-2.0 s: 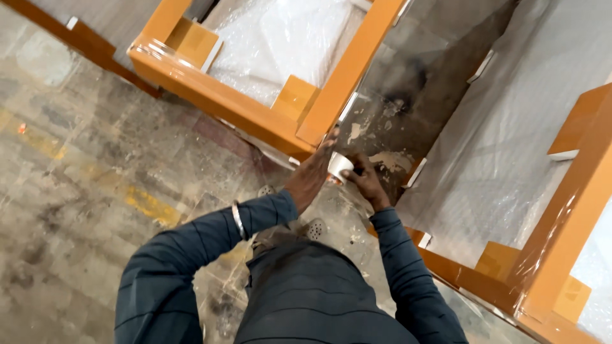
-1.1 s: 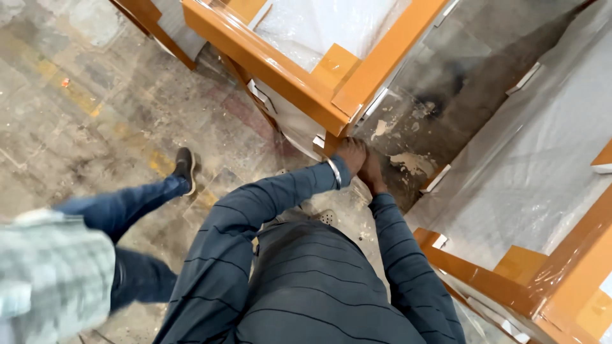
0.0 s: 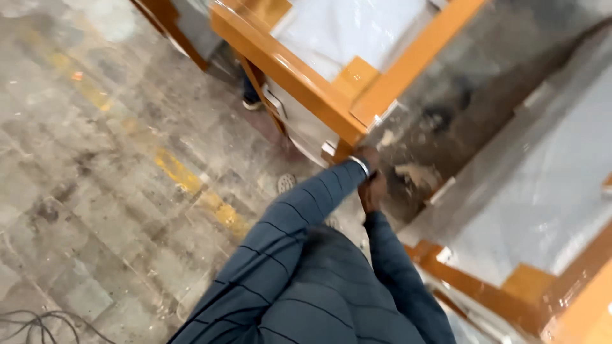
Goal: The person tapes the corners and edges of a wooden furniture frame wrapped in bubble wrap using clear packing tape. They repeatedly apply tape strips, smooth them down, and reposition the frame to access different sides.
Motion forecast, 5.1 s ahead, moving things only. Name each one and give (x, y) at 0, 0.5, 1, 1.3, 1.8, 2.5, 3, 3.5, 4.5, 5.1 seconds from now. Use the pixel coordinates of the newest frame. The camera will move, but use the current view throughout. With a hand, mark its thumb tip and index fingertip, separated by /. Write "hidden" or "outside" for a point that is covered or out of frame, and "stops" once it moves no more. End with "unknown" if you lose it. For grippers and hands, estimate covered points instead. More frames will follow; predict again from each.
roll of clear packing tape: hidden (391, 188) (362, 139) (344, 191) (343, 189) (343, 185) (347, 165) (344, 164) (340, 160) (335, 159)
left hand: (374, 164)/(371, 162) (373, 166)/(375, 161) (337, 181)/(342, 177) (354, 149)/(361, 139) (338, 150)/(339, 153) (341, 184)/(345, 187) (352, 175)/(362, 157) (350, 175)/(358, 163) (348, 169)/(355, 153) (339, 170)/(349, 150)
right hand: (366, 172)/(368, 170) (390, 187)/(390, 188) (368, 137)/(373, 131) (349, 186)/(354, 182) (358, 255)/(359, 253) (346, 182)/(344, 177) (361, 164)/(357, 158) (360, 166)/(360, 159) (359, 166)/(363, 156) (352, 164)/(360, 153)

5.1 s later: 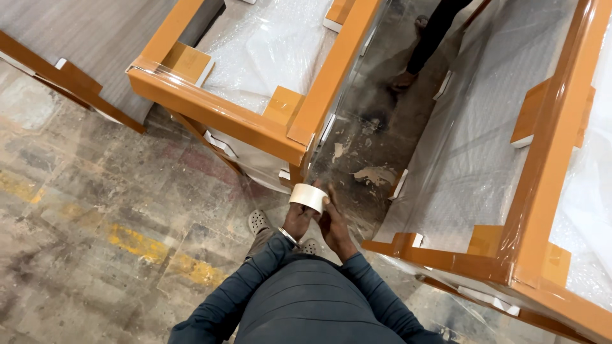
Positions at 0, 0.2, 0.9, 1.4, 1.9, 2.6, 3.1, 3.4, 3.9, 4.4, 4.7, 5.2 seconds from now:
roll of clear packing tape: (308, 199) (300, 204) (262, 234) (257, 270) (251, 301) (261, 293) (265, 292) (266, 292) (262, 296) (247, 298) (218, 282) (180, 245)
left hand: (316, 207)/(317, 185) (315, 206)/(318, 184) (301, 203)/(293, 180) (297, 250)/(298, 238) (287, 283)/(289, 273) (297, 278)/(298, 268) (298, 274)/(298, 262) (296, 270)/(295, 260) (288, 269)/(286, 260) (271, 268)/(270, 260) (245, 255)/(245, 247) (211, 222)/(213, 216)
right hand: (327, 201)/(328, 184) (321, 204)/(313, 192) (281, 234)/(280, 217) (318, 261)/(320, 254) (330, 312)/(328, 308) (331, 296)/(331, 292) (334, 290)/(334, 287) (330, 282)/(330, 276) (325, 277)/(325, 270) (316, 272)/(317, 268) (288, 261)/(289, 257) (267, 241)/(271, 236)

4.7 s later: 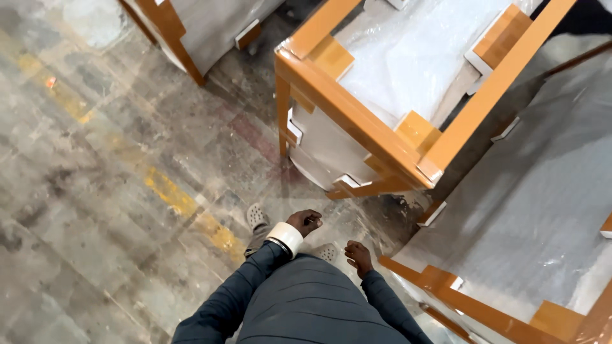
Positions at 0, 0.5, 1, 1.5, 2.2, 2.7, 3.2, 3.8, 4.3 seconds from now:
roll of clear packing tape: (285, 238) (259, 191) (263, 162) (248, 69) (294, 3) outside outside stops
bubble-wrapped furniture with orange edge frame: (406, 76) (406, 76) (406, 76) (424, 25) outside (436, 14) (429, 29) (431, 31) (429, 11)
left hand: (320, 222)/(319, 215) (295, 180)/(295, 176) (298, 151)/(300, 145) (294, 49)/(287, 31) (343, 14)/outside outside outside outside outside
right hand: (346, 245)/(346, 242) (334, 219)/(334, 216) (359, 204)/(357, 204) (445, 175)/(442, 169) (436, 93)/(468, 107) (478, 53)/(494, 68) (514, 5)/(526, 16) (508, 14)/(528, 27) (450, 81)/(470, 85)

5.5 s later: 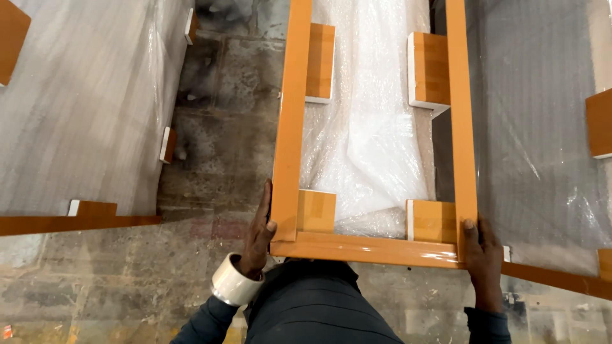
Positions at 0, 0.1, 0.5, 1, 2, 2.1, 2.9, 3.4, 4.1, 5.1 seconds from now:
roll of clear packing tape: (237, 281) (240, 281) (255, 283) (286, 274) (312, 268) (314, 272) (298, 238) (292, 236) (306, 237) (311, 236)
bubble-wrapped furniture with orange edge frame: (371, 110) (376, 112) (383, 110) (402, 106) (407, 121) (411, 122) (404, 112) (392, 105) (401, 102) (407, 99)
left hand: (274, 224)/(267, 183) (272, 227)/(270, 183) (293, 225)/(286, 193) (313, 215)/(315, 195) (357, 229)/(324, 180) (361, 230)/(318, 179) (312, 179)/(318, 144) (319, 170)/(319, 143) (333, 177)/(327, 151) (336, 183)/(324, 156)
right hand: (469, 222)/(471, 212) (471, 224)/(475, 213) (478, 222)/(478, 211) (483, 213)/(489, 202) (493, 191)/(495, 182) (494, 190)/(497, 181) (539, 203)/(509, 173) (482, 188)/(494, 166) (482, 175)/(491, 160) (497, 175)/(497, 167)

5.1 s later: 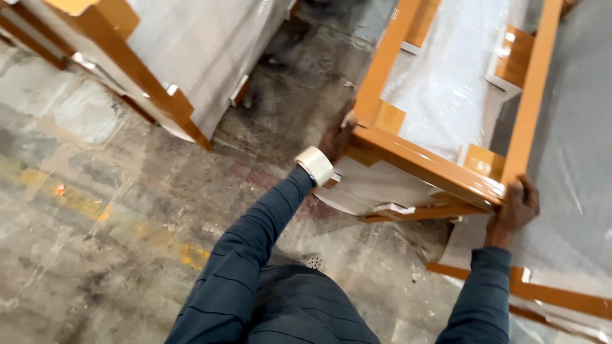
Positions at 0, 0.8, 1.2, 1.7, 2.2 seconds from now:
roll of clear packing tape: (315, 165) (176, 288) (161, 276) (148, 191) (133, 120)
bubble-wrapped furniture with orange edge frame: (449, 91) (393, 88) stops
left hand: (353, 123)/(353, 102) (187, 252)/(192, 257) (182, 242)/(186, 246) (154, 150)/(147, 147) (116, 77)/(93, 73)
right hand: (513, 182)/(517, 175) (324, 266)/(324, 260) (277, 204)/(278, 206) (273, 183)/(275, 187) (292, 155)/(293, 159)

